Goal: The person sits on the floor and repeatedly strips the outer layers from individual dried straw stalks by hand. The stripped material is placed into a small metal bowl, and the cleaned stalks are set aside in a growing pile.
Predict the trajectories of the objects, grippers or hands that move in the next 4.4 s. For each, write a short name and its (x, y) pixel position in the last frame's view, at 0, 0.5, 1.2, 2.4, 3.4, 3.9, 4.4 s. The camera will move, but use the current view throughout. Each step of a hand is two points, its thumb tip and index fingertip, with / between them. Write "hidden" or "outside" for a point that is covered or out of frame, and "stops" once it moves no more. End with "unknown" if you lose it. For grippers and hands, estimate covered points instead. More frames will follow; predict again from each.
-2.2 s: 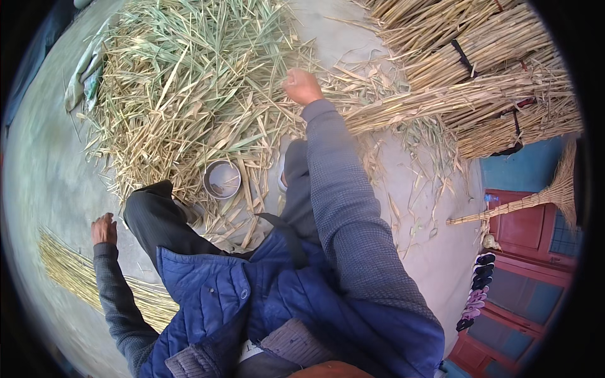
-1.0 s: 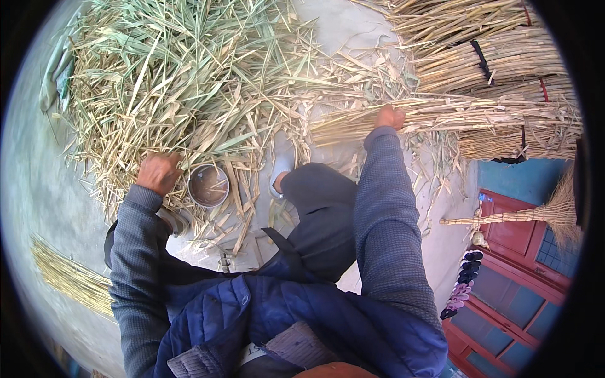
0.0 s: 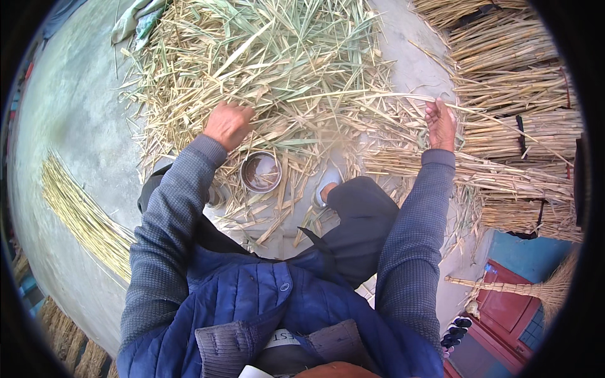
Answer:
long dried straw stalk: (427, 99) (360, 83) (333, 78) (319, 80) (310, 76) (302, 72) (300, 64)
left hand: (252, 128)/(248, 116) (257, 92)/(252, 76) (166, 46)/(166, 47) (244, 89)/(239, 81) (219, 59)/(218, 63) (202, 74)/(196, 63) (202, 91)/(197, 80)
right hand: (438, 99)/(435, 102) (319, 70)/(317, 84) (317, 67)/(318, 72) (271, 74)/(273, 77) (277, 76)/(277, 74) (275, 71)/(277, 71) (304, 58)/(305, 59)

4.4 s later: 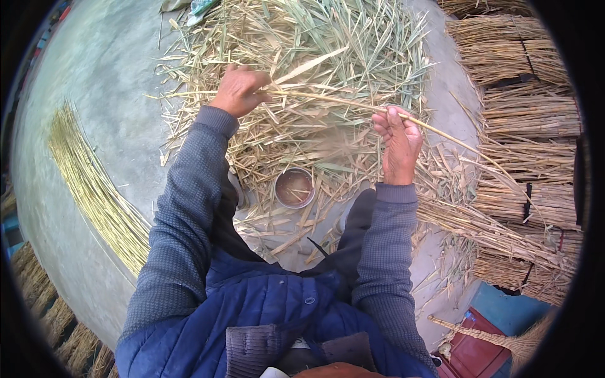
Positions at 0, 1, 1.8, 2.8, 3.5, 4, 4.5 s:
long dried straw stalk: (383, 111) (351, 106) (353, 101) (351, 98) (339, 96) stops
left hand: (274, 100)/(272, 86) (296, 77)/(288, 69) (316, 100)/(312, 98) (287, 95)/(283, 89) (285, 46)/(282, 45) (312, 94)/(306, 87) (324, 95)/(319, 82)
right hand: (391, 108)/(387, 106) (376, 104)/(368, 109) (390, 103)/(386, 99) (413, 109)/(408, 109) (400, 107)/(394, 110) (396, 106)/(392, 106) (378, 106)/(377, 102)

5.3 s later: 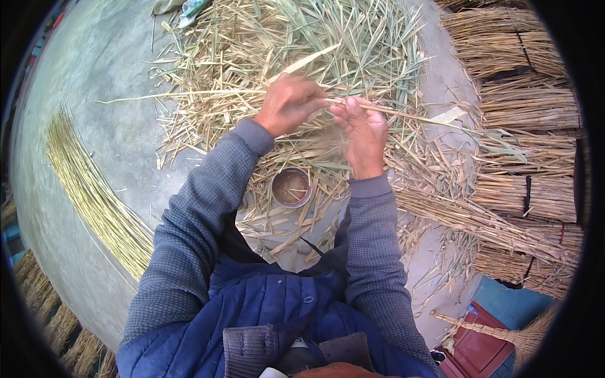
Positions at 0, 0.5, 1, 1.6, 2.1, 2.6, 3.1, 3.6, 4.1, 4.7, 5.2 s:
long dried straw stalk: (317, 99) (319, 99) (313, 100) (315, 104) (306, 107) (309, 100) (311, 102) (296, 95) (289, 97) (289, 106) (292, 104)
green leafy stalk tip: (496, 144) (495, 149) (493, 134) (498, 152) (491, 140) (499, 155) (502, 153) (455, 127) (436, 125) stops
left hand: (325, 104)/(320, 97) (300, 83)/(292, 70) (322, 108)/(316, 100) (328, 99)/(324, 99) (274, 67)/(261, 59) (311, 98)/(307, 97) (265, 65)/(256, 64) (316, 102)/(308, 98) (333, 109)/(330, 101) (303, 79)/(294, 70) (331, 111)/(324, 106)
right hand: (353, 101)/(349, 98) (356, 101)/(355, 101) (367, 101)/(363, 106) (364, 107)/(359, 107) (383, 110)/(379, 110) (379, 109)/(376, 106) (394, 111)/(389, 108) (380, 106)/(377, 98) (370, 106)/(368, 104) (371, 105)/(371, 104) (386, 106)/(380, 109)

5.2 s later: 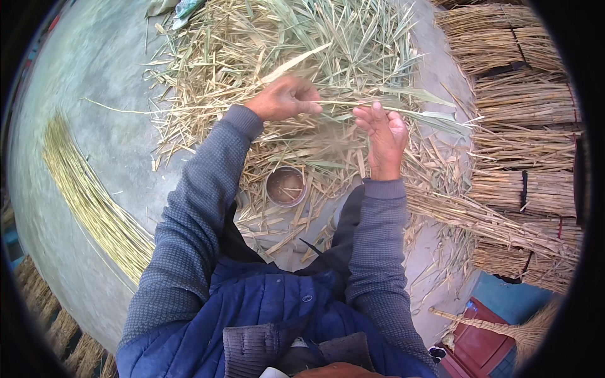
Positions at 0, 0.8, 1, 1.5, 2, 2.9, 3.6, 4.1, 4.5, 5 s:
long dried straw stalk: (284, 103) (279, 105) (277, 110) (274, 112) (171, 111) hidden hidden hidden hidden hidden
green leafy stalk tip: (433, 119) (433, 125) (429, 115) (428, 117) (417, 83) hidden hidden hidden hidden hidden
left hand: (322, 109)/(316, 104) (299, 94)/(291, 89) (305, 109)/(300, 104) (309, 112)/(304, 109) (290, 109)/(284, 104) (131, 270)/(131, 267) (287, 142)/(285, 135) (273, 194)/(277, 190) (293, 173)/(299, 168) (307, 150)/(304, 144)
right hand: (378, 102)/(372, 106) (386, 106)/(382, 106) (383, 104)/(380, 104) (348, 106)/(352, 105) (346, 120)/(352, 115) (340, 122)/(352, 114) (417, 188)/(417, 190) (418, 209)/(419, 208) (444, 209)/(447, 210) (448, 195)/(446, 197)

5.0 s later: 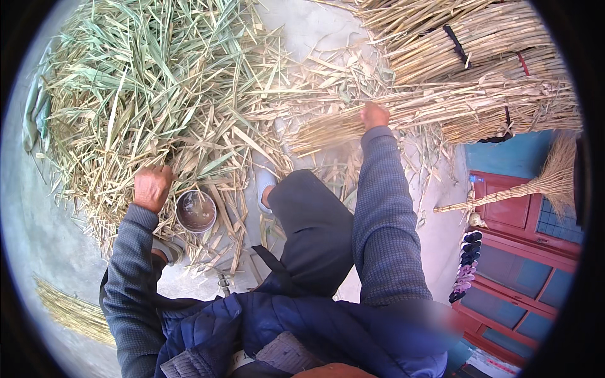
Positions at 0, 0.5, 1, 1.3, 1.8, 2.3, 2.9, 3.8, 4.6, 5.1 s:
long dried straw stalk: (397, 110) (376, 65) (240, 108) (203, 116) (163, 125) (158, 125) (163, 103) (160, 118) (161, 117) (160, 125)
left hand: (173, 177)/(165, 175) (159, 179)/(150, 175) (137, 177)/(125, 166) (88, 177)/(87, 174) (93, 176)/(91, 169) (78, 166)/(76, 166) (90, 177)/(82, 183) (106, 167)/(105, 166) (74, 167)/(70, 160) (79, 153)/(81, 149)
right hand: (367, 101)/(366, 104) (342, 68)/(342, 71) (159, 138)/(173, 140) (146, 136)/(157, 142) (132, 136)/(141, 138) (127, 143)/(136, 140) (162, 95)/(168, 95) (131, 133)/(139, 126) (135, 130)/(143, 128) (127, 143)/(136, 139)

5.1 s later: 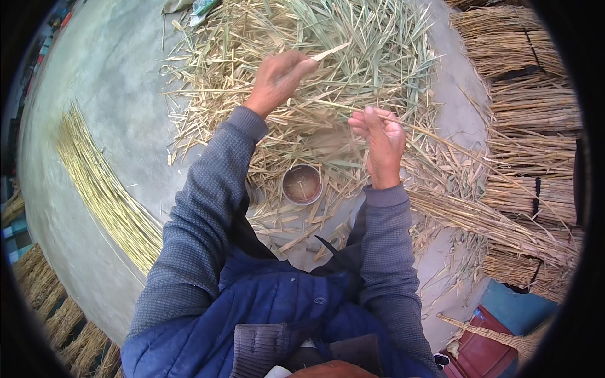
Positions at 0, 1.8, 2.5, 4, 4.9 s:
long dried straw stalk: (402, 123) (408, 122) (403, 110) (395, 112) (376, 107)
left hand: (323, 70)/(316, 67) (268, 51)/(264, 49) (281, 94)/(275, 89) (302, 72)/(298, 73) (321, 107)/(317, 98)
right hand: (370, 108)/(366, 109) (387, 113)/(383, 112) (407, 107)/(401, 105) (389, 103)/(383, 107) (380, 104)/(377, 101)

